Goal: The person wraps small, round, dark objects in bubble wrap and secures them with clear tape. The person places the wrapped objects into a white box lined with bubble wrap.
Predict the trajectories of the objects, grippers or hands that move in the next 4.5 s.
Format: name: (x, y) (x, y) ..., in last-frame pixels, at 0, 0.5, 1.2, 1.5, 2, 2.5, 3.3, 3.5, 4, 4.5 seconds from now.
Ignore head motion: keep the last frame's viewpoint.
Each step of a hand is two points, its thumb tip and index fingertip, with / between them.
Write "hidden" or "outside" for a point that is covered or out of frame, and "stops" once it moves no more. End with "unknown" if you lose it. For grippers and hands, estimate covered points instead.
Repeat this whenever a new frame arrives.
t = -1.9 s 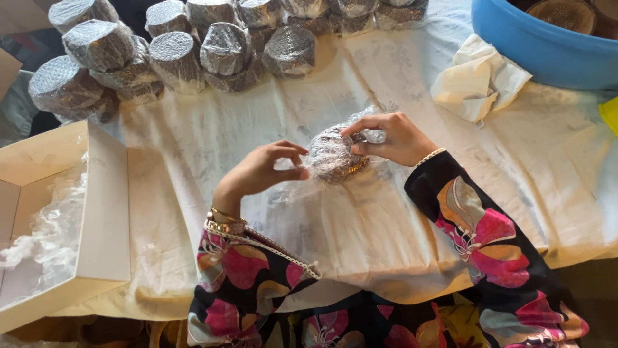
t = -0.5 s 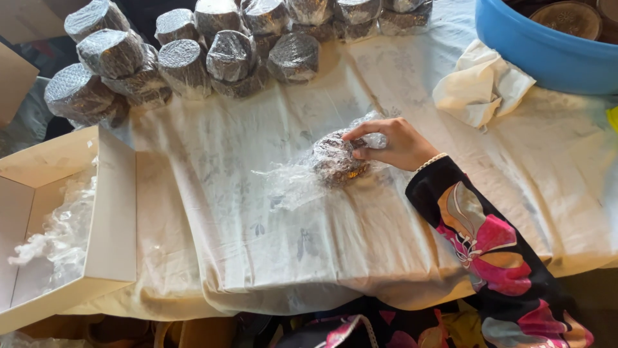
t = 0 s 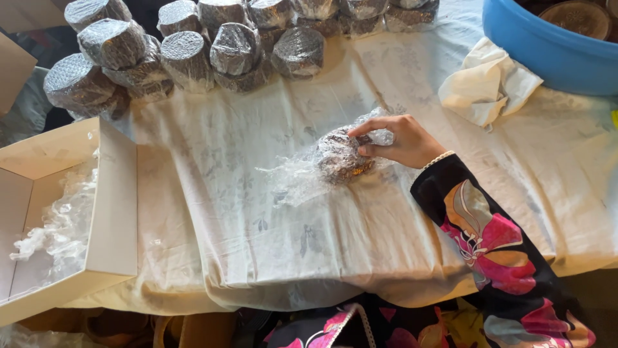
round dark object in bubble wrap: (343, 156) (345, 153) (354, 149) (350, 149) (352, 150) (352, 150) (359, 147) (380, 141) (376, 151) (374, 149)
right hand: (361, 153)/(351, 134) (364, 150)/(353, 130) (367, 145)/(355, 129) (366, 146)/(356, 133) (363, 138)/(357, 134) (360, 140)/(357, 132) (365, 130)/(363, 116) (419, 114)/(425, 90) outside outside

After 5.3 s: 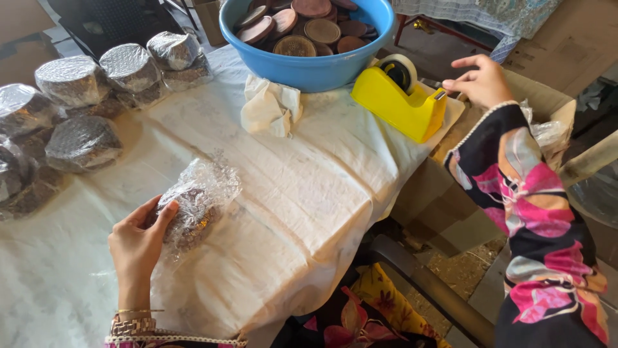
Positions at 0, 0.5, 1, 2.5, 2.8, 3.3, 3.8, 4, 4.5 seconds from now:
round dark object in bubble wrap: (192, 208) (191, 208) (193, 207) (174, 215) (175, 216) (176, 217) (175, 217) (172, 217) (171, 220)
strip of clear tape: (443, 91) (443, 99) (441, 104) (143, 192) (148, 193) (146, 202) (149, 197) (151, 193) (151, 204)
left hand: (172, 204)/(156, 198) (170, 202)/(156, 195) (172, 202)/(157, 195) (156, 203)/(141, 196) stops
right hand: (447, 83)/(454, 67) (449, 102)/(459, 94) (446, 105)/(461, 97) (149, 204)/(141, 183) (162, 202)/(150, 180) (162, 208)/(143, 191) (167, 201)/(142, 184) (161, 190)/(148, 176) (183, 202)/(159, 201)

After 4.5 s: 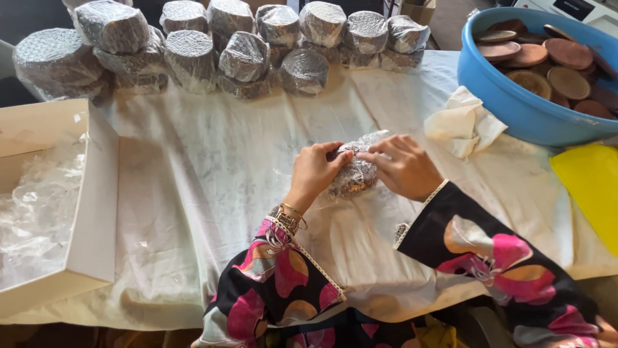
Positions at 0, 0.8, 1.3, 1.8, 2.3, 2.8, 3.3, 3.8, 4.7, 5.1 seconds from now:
round dark object in bubble wrap: (353, 172) (357, 171) (354, 173) (349, 171) (360, 167) (366, 163) (371, 163) (378, 163) (374, 164) (371, 164)
left hand: (351, 153)/(341, 143) (353, 156)/(342, 145) (349, 151)/(344, 142) (329, 183)/(306, 166) (319, 185)/(307, 162) (336, 162)/(334, 136) (351, 145)/(339, 134) (362, 184)/(352, 167) (358, 173)/(354, 168) (360, 171)/(354, 165)
right hand: (374, 165)/(362, 154) (382, 165)/(366, 153) (360, 188)/(358, 154) (360, 190)/(358, 155) (346, 209)/(336, 173) (341, 213)/(341, 176) (357, 190)/(361, 183) (360, 186)/(364, 179) (366, 174)/(369, 169) (367, 172)/(371, 166)

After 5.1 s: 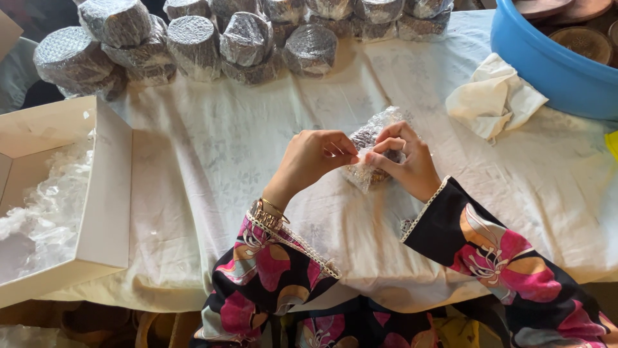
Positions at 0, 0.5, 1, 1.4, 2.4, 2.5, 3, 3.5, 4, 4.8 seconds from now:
round dark object in bubble wrap: (372, 150) (373, 149) (375, 150) (375, 150) (375, 152) (375, 151) (377, 150) (381, 153) (388, 150) (393, 149)
left hand: (357, 158)/(351, 151) (363, 165)/(359, 153) (357, 162)/(358, 143) (363, 165)/(356, 145) (363, 160)/(361, 154) (363, 160)/(361, 155) (365, 161)/(367, 155) (370, 162)/(366, 159) (376, 161)/(372, 154) (375, 156)/(371, 152)
right hand: (369, 158)/(375, 151) (379, 158)/(370, 146) (369, 159)/(367, 155) (370, 153)/(372, 150) (420, 117)/(416, 123) (415, 117)/(411, 120) (409, 120)/(402, 124) (493, 112)/(493, 120) outside outside

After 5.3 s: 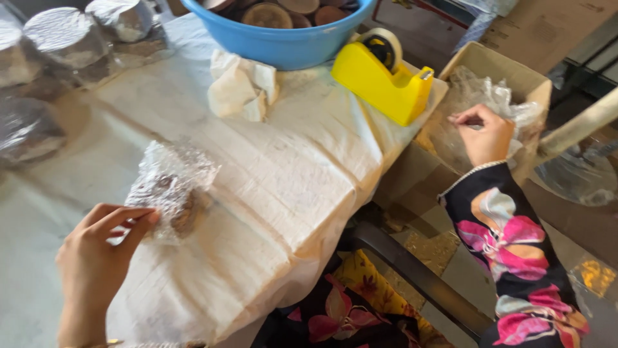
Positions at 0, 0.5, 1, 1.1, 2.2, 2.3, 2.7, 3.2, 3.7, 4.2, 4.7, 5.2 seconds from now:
round dark object in bubble wrap: (169, 195) (153, 208) (128, 220) (130, 222) (135, 216) (133, 216) (141, 208) (135, 225) (140, 223) (143, 219) (141, 214) (144, 210)
left hand: (154, 216)/(148, 209) (143, 226)/(138, 221) (127, 235)/(124, 228) (126, 233)/(119, 224) (131, 220)/(131, 214) (130, 220)/(131, 216) (140, 222)/(138, 217) (129, 232)/(126, 228) (127, 230)/(119, 221) (140, 242)/(130, 213) (133, 236)/(115, 202) (136, 233)/(134, 224)
right hand: (453, 120)/(458, 123) (305, 147)/(302, 140) (115, 203)/(129, 205) (65, 252)/(74, 250) outside outside outside (152, 210)/(153, 204) (151, 233)/(152, 225) (148, 230)/(150, 206) (151, 222)/(153, 214) (148, 221)/(151, 206)

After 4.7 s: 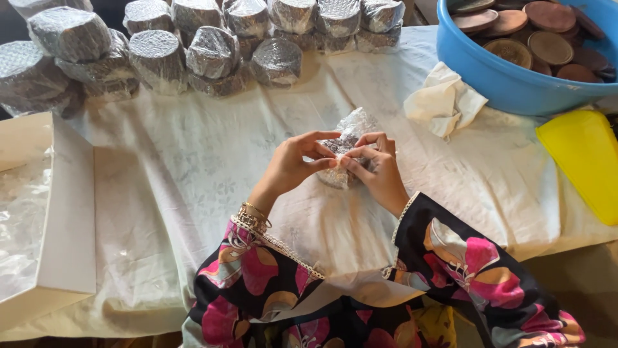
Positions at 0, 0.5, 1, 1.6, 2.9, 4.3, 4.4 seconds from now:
left hand: (337, 163)/(339, 134) (337, 163)/(339, 156) (337, 157)/(331, 149) (337, 164)/(320, 133) (337, 163)/(324, 139) (338, 161)/(330, 133) (336, 160)/(329, 131)
right hand: (344, 162)/(346, 158) (344, 160)/(351, 151) (343, 166)/(348, 160) (510, 141)/(526, 130) outside outside outside

